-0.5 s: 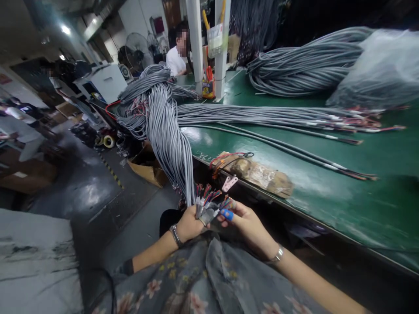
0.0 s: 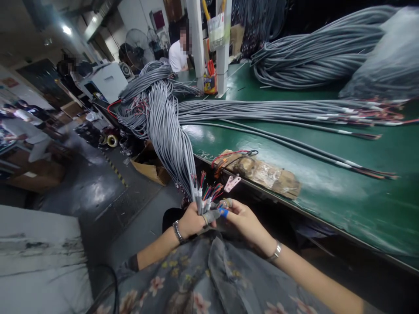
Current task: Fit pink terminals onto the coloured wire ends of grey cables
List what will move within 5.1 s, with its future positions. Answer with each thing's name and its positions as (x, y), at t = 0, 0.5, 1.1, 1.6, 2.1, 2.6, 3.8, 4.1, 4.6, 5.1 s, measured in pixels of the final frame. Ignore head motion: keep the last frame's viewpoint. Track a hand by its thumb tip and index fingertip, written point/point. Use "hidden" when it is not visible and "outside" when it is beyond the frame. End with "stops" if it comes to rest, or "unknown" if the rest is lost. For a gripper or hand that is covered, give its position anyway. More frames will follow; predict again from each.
bunch of grey cables with coloured wire ends: (205, 205) (204, 206) (198, 200) (200, 197) (203, 196) (201, 197) (201, 196) (199, 196) (200, 198) (202, 197)
left hand: (224, 213)/(215, 226) (225, 212)/(218, 221) (215, 202)/(213, 214) (220, 201)/(213, 213) (223, 201)/(215, 210) (221, 203)/(214, 213) (221, 200)/(215, 213) (217, 197)/(215, 212) (221, 203)/(214, 213) (225, 202)/(215, 214)
right hand: (216, 209)/(219, 210) (214, 209)/(218, 207) (224, 202)/(221, 202) (212, 198)/(219, 203) (218, 194)/(222, 201) (215, 197)/(219, 203) (214, 197)/(218, 203) (218, 197)/(220, 204) (223, 192)/(224, 197) (216, 200)/(221, 205)

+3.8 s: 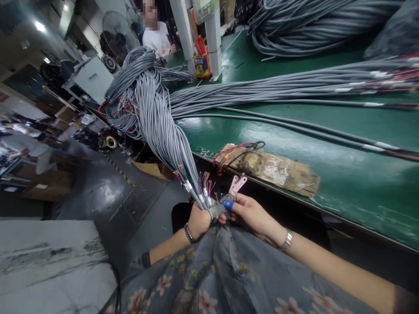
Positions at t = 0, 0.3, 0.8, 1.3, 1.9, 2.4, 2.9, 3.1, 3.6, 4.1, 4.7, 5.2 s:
bunch of grey cables with coloured wire ends: (205, 201) (203, 200) (204, 202) (206, 202) (208, 202) (210, 201) (210, 196) stops
left hand: (227, 203)/(221, 216) (222, 201)/(221, 215) (227, 207)/(221, 216) (231, 205)/(222, 217) (232, 208)/(222, 218) (236, 211)/(226, 219) (232, 209)/(225, 215) (233, 207)/(227, 210) (237, 208)/(228, 213) (235, 206)/(227, 212) stops
right hand: (219, 201)/(224, 206) (222, 201)/(227, 206) (228, 195)/(230, 197) (221, 205)/(227, 207) (220, 202)/(225, 205) (221, 204)/(224, 204) (251, 177)/(232, 185) (244, 176)/(230, 183) (246, 172)/(230, 183) (244, 178)/(234, 185) (245, 175)/(233, 188) (243, 174)/(233, 182)

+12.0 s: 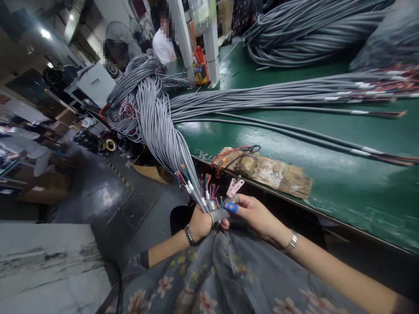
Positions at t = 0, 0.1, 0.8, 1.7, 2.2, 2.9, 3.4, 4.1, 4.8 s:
bunch of grey cables with coloured wire ends: (206, 203) (207, 203) (208, 204) (206, 204) (205, 203) (208, 196) (206, 199) (209, 195) (206, 198)
left hand: (231, 209)/(227, 220) (232, 208)/(226, 221) (233, 208)/(226, 220) (231, 206)/(224, 222) (229, 208)/(224, 220) (233, 203)/(227, 212) (230, 207)/(224, 217) (234, 203)/(227, 211) (229, 204)/(225, 210)
right hand: (224, 204)/(229, 209) (224, 204)/(229, 208) (221, 203)/(226, 208) (220, 204)/(227, 207) (230, 193)/(236, 198) (239, 179)/(230, 187) (242, 177)/(233, 188) (239, 179)/(230, 187) (237, 180)/(232, 188)

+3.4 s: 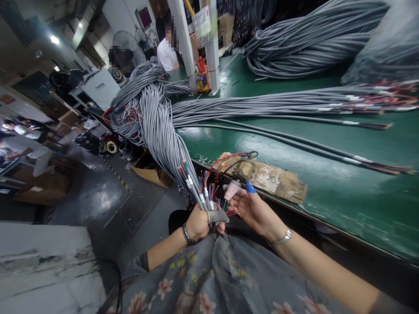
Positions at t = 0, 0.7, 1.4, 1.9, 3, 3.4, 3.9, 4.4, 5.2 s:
left hand: (228, 211)/(223, 221) (232, 207)/(226, 214) (228, 207)/(224, 213) (228, 206)/(223, 214) (226, 204)/(225, 211) (227, 204)/(223, 213) (229, 212)/(224, 224) (233, 216)/(227, 227) (224, 206)/(220, 220)
right hand: (241, 181)/(232, 192) (237, 183)/(229, 191) (235, 184)/(230, 192) (237, 184)/(224, 190) (239, 185)/(235, 198) (239, 181)/(228, 190) (228, 210)/(227, 212) (224, 211)/(225, 214) (227, 208)/(230, 211)

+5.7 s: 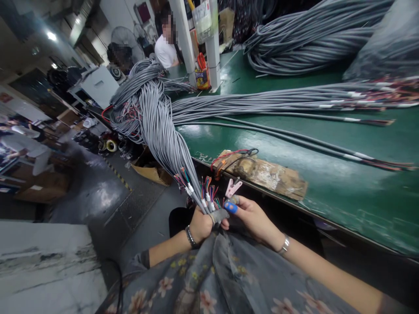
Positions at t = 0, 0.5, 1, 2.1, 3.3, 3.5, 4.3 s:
left hand: (229, 208)/(224, 222) (224, 204)/(221, 216) (231, 201)/(225, 211) (225, 204)/(225, 215) (225, 203)/(222, 213) (222, 203)/(222, 210) (225, 201)/(223, 210)
right hand: (225, 204)/(228, 210) (227, 202)/(230, 208) (236, 179)/(226, 188) (238, 182)/(228, 184) (240, 178)/(227, 185) (238, 181)/(229, 183) (239, 181)/(229, 184)

